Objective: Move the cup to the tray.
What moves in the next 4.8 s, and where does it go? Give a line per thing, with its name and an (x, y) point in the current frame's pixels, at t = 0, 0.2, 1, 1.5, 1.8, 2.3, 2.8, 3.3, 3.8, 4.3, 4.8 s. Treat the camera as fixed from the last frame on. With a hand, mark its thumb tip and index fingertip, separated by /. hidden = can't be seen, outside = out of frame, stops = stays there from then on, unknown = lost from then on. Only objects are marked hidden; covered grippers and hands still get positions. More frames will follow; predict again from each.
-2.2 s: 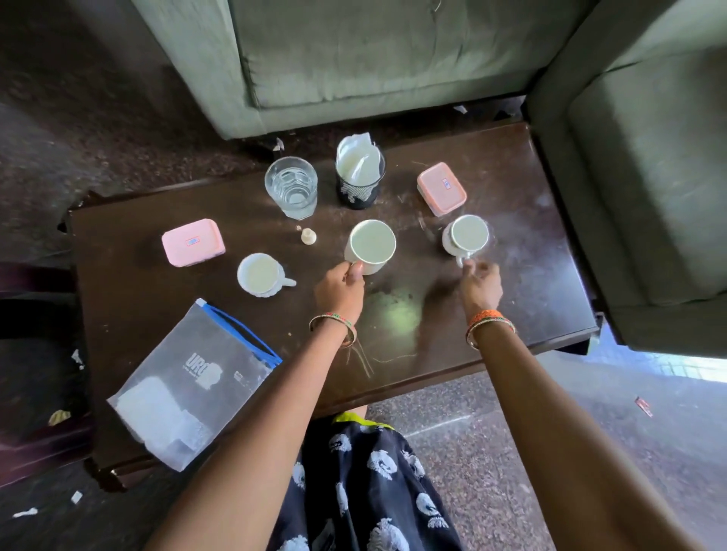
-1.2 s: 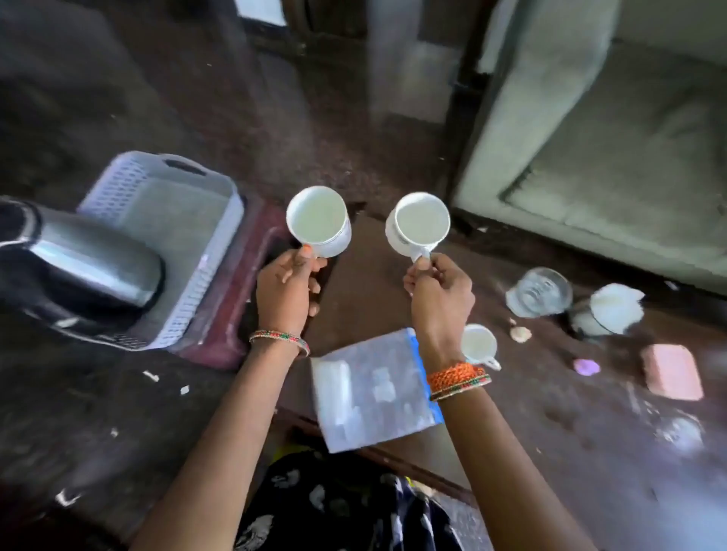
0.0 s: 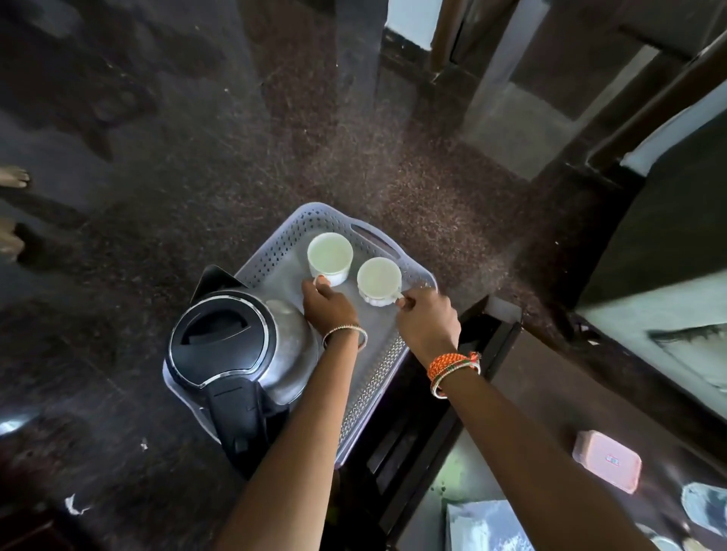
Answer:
large white mug: (329, 257) (322, 250) (317, 240) stops
small white cup: (379, 281) (382, 284) (352, 257) stops
small white cup: (659, 542) (659, 542) (659, 542) (659, 542) (659, 542) (659, 542) (691, 522) (390, 295) (382, 285) (382, 280) (396, 291)
left hand: (316, 282)/(323, 283) (304, 272)/(307, 274) (320, 293)/(337, 283) (334, 301)/(338, 291) (448, 386)/(445, 365) outside/(607, 530) (561, 477)/(575, 449) (337, 347)/(321, 294) (357, 343)/(353, 307) (352, 330)/(356, 300) (441, 360)/(452, 334)
right hand: (405, 304)/(401, 307) (393, 303)/(408, 276) (340, 280)/(339, 270) (368, 284)/(377, 260) (529, 417)/(522, 401) outside/(662, 531) (693, 528)/(710, 510) (372, 281)/(405, 274) (365, 277)/(402, 266) (382, 317)/(376, 270) (534, 433)/(545, 387)

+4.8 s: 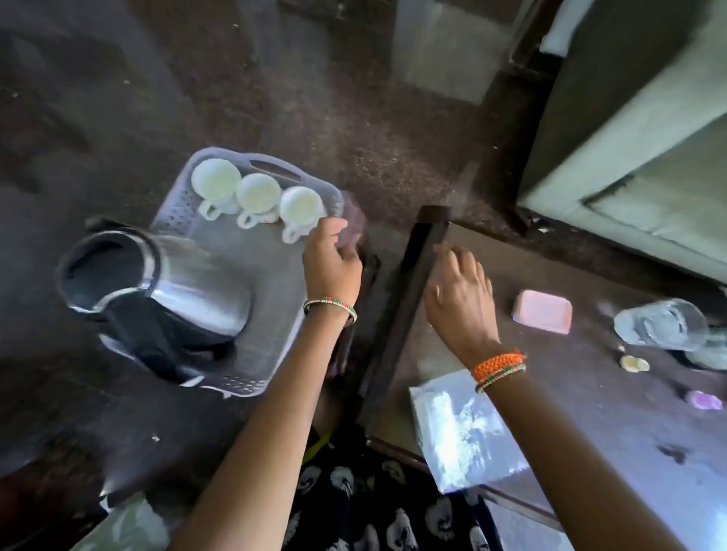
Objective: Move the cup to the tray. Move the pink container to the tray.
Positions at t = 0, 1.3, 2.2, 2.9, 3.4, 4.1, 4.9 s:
pink lidded container: (543, 311) (543, 311) (533, 316) (313, 248) (286, 270) hidden hidden
pink lidded container: hidden outside (666, 371) (432, 266) (312, 222) (265, 266) (272, 267)
left hand: (337, 250)/(343, 226) (677, 376)/(687, 376) (525, 306)/(513, 303) (288, 264)/(295, 256) (262, 280)/(272, 274) (251, 293)/(246, 273) (259, 277)/(256, 268)
right hand: (439, 291)/(440, 249) outside (617, 371)/(647, 366) (424, 290)/(435, 248) (322, 240)/(340, 211) (311, 241)/(280, 240) (289, 256)/(294, 237)

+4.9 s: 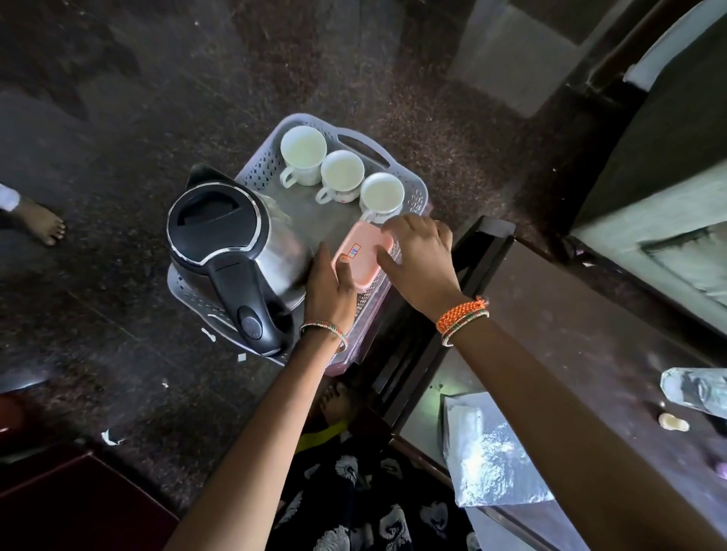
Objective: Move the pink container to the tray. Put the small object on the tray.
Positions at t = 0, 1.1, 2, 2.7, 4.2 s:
small cream stamp: (672, 423) hidden (676, 396) (341, 230) (295, 194)
small purple stamp: (721, 469) (724, 470) (717, 407) (350, 191) (328, 214)
left hand: (342, 260)/(335, 249) (690, 440)/(710, 429) (669, 398)/(699, 388) (336, 217)/(340, 216) (333, 244)/(334, 221)
right hand: (379, 247)/(386, 228) outside outside (361, 196)/(366, 177) (301, 192)/(297, 180)

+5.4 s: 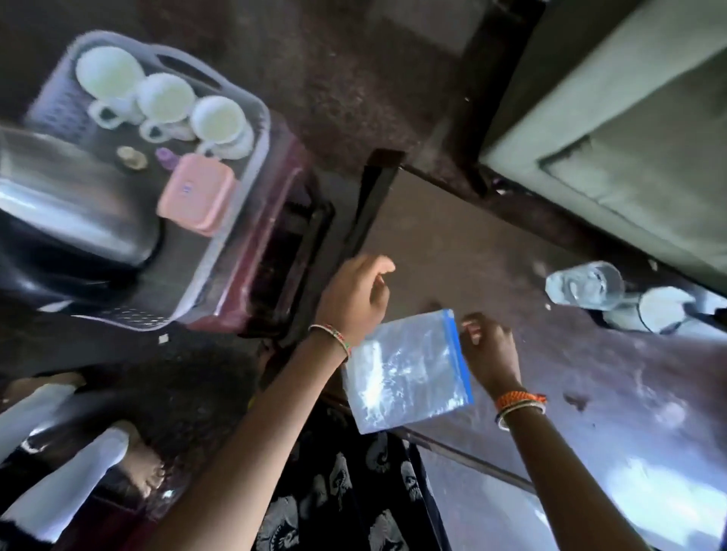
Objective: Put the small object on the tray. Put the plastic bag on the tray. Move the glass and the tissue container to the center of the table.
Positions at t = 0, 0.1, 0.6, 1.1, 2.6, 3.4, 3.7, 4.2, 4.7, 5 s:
clear plastic bag with blue zip: (406, 370) (406, 370) (436, 390) (513, 363) (555, 300) (297, 179) (140, 75) (149, 102) (159, 119) (159, 119)
left hand: (372, 281)/(388, 270) (414, 314)/(420, 301) (432, 341)/(424, 339) (489, 335)/(496, 333) (520, 248)/(524, 252) (134, 129)/(188, 134) (56, 96)/outside (141, 124)/(131, 88) (171, 104)/(158, 63) (430, 212)/(437, 179)
right hand: (468, 336)/(460, 328) (469, 365)/(477, 361) (498, 372)/(509, 374) (585, 333)/(594, 341) (619, 298)/(623, 305) (334, 150)/(331, 144) (207, 83)/(236, 36) (201, 135)/(168, 74) (222, 121)/(214, 80) (474, 246)/(479, 209)

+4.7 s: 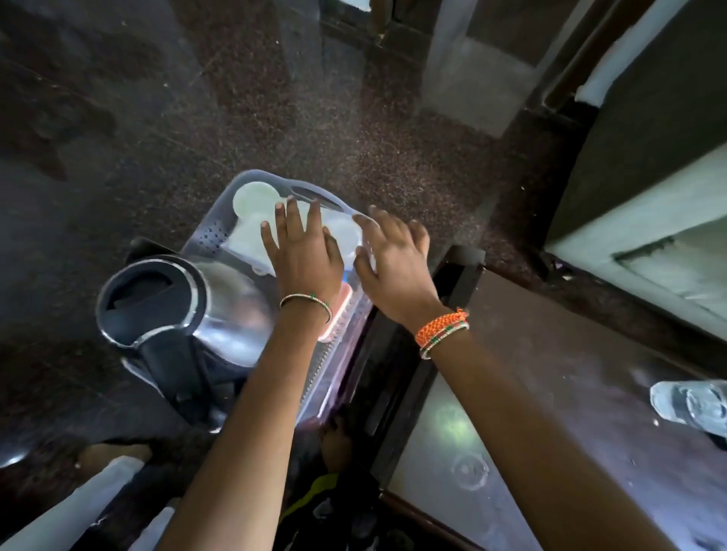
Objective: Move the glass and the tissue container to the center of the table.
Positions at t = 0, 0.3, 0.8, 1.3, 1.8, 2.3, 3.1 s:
clear drinking glass: (691, 404) (691, 404) (691, 404) (692, 395) (673, 426) (651, 457) (711, 508)
left hand: (318, 234)/(311, 201) (557, 339)/(561, 306) outside/(726, 377) (714, 433)/(712, 369) (697, 468)/(682, 406) (661, 497)/(658, 433) (724, 550)/(705, 462)
right hand: (363, 251)/(358, 216) (600, 373)/(602, 334) outside outside outside (710, 523)/outside outside

